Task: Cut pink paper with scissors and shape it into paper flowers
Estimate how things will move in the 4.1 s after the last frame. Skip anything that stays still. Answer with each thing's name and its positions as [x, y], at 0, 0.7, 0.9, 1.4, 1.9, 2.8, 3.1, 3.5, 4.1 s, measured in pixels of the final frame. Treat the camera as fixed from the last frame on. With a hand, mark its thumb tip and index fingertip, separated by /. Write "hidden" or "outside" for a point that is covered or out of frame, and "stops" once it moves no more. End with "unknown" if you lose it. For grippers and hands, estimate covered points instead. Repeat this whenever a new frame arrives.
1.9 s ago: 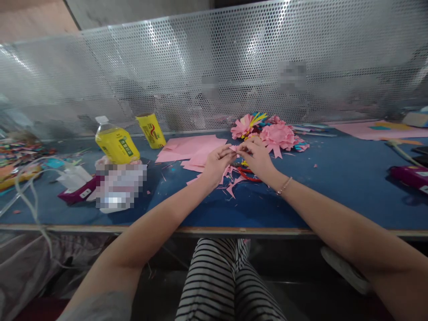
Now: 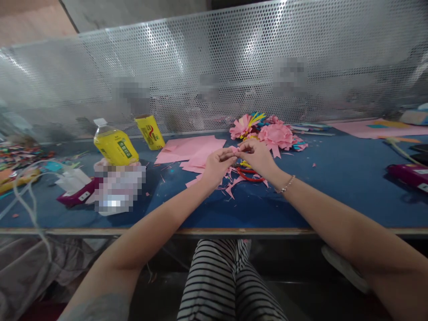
small pink paper flower piece: [234, 150] [234, 150] [233, 150] [232, 149] [233, 149] [232, 151] [232, 153] [232, 150] [213, 156]
left hand: [238, 160]/[234, 152] [235, 151]/[231, 150] [234, 151]/[231, 150] [236, 155]/[232, 151] [237, 155]/[232, 153] [234, 154]/[231, 155] [235, 155]/[232, 155] [235, 155]/[233, 153] [217, 157]/[214, 156]
right hand: [236, 153]/[239, 154] [237, 152]/[238, 148] [236, 152]/[237, 148] [238, 153]/[237, 154] [238, 153]/[238, 157] [232, 155]/[234, 154] [232, 155]/[234, 153] [233, 155]/[235, 156] [241, 164]/[243, 165]

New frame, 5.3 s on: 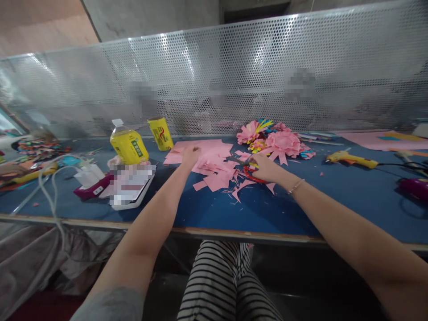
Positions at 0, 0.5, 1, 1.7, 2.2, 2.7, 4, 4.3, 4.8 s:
scissors with red and yellow handles: [250, 172] [265, 151] [263, 150] [259, 152] [259, 153] [257, 159] [261, 170] stops
right hand: [254, 171]/[249, 163] [264, 151]/[266, 143] [263, 152]/[264, 143] [263, 156]/[261, 146] [262, 157]/[260, 148] [263, 161]/[260, 151] [239, 157]/[239, 158] [247, 156]/[244, 155] [239, 184]/[227, 175]

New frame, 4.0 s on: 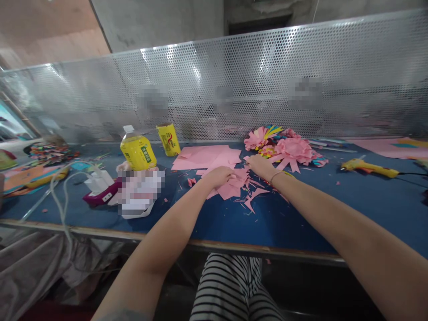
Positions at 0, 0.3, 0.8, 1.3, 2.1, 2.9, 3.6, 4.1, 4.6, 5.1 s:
bunch of cut pink paper squares: hidden hidden hidden [245, 181] [253, 153] [258, 147] [261, 146] [265, 143] stops
partly cut pink paper sheets: [220, 162] [220, 162] [220, 162] [220, 162] [227, 167] [227, 172] [228, 177] [228, 180] [227, 179] [220, 158]
left hand: [234, 176]/[238, 178] [226, 168]/[231, 167] [262, 192]/[258, 194] [248, 179]/[248, 184] [219, 168]/[221, 163] [228, 175]/[227, 168] unknown
right hand: [248, 164]/[248, 165] [257, 163]/[253, 162] [250, 192]/[236, 183] [248, 178]/[246, 179] [262, 158]/[261, 159] [266, 154]/[269, 154] [268, 153]/[271, 152] stops

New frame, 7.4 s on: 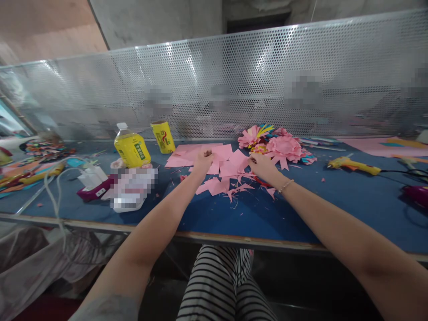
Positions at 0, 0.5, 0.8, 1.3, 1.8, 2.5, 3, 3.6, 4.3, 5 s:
bunch of cut pink paper squares: [235, 163] [234, 168] [232, 174] stops
small pink paper square: [221, 153] [220, 149] [232, 158] [234, 166] [233, 166] [230, 163] [230, 163] [229, 163] [232, 162] [232, 164]
left hand: [215, 156]/[213, 156] [219, 158]/[216, 153] [233, 167]/[227, 162] [230, 162]/[227, 164] [228, 161]/[227, 162] [228, 157]/[228, 159] [228, 159]/[228, 160] [229, 160]/[229, 160] [233, 160]/[233, 157] [230, 157]/[230, 158]
right hand: [251, 160]/[252, 165] [249, 162]/[249, 166] [242, 158]/[242, 156] [243, 164]/[246, 166] [239, 164]/[235, 160] [240, 167]/[228, 165] [239, 167]/[229, 167] [237, 169]/[230, 167] [232, 162]/[231, 167] [232, 163]/[232, 167]

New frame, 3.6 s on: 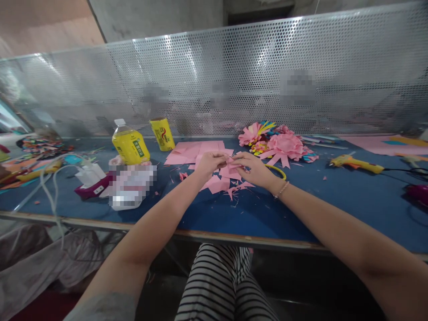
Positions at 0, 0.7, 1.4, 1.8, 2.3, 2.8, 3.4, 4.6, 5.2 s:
right hand: [237, 167]/[230, 165] [233, 160]/[231, 165] [233, 161]/[233, 165] [233, 162]/[233, 165] [232, 164]/[228, 160] [239, 161]/[228, 154] [241, 163]/[227, 156] [241, 163]/[228, 153] [239, 165]/[227, 157]

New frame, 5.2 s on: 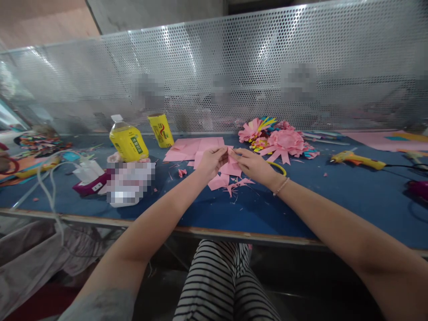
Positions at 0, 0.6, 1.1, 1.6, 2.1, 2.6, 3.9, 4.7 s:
left hand: [228, 148]/[229, 150] [229, 149]/[230, 147] [230, 150]/[229, 149] [229, 149]/[228, 149] [230, 151]/[229, 150] [236, 155]/[233, 155] [240, 162]/[237, 162] [241, 163]/[235, 165]
right hand: [238, 162]/[226, 153] [239, 162]/[226, 151] [235, 159]/[225, 156] [234, 160]/[233, 147] [234, 160]/[233, 155] stops

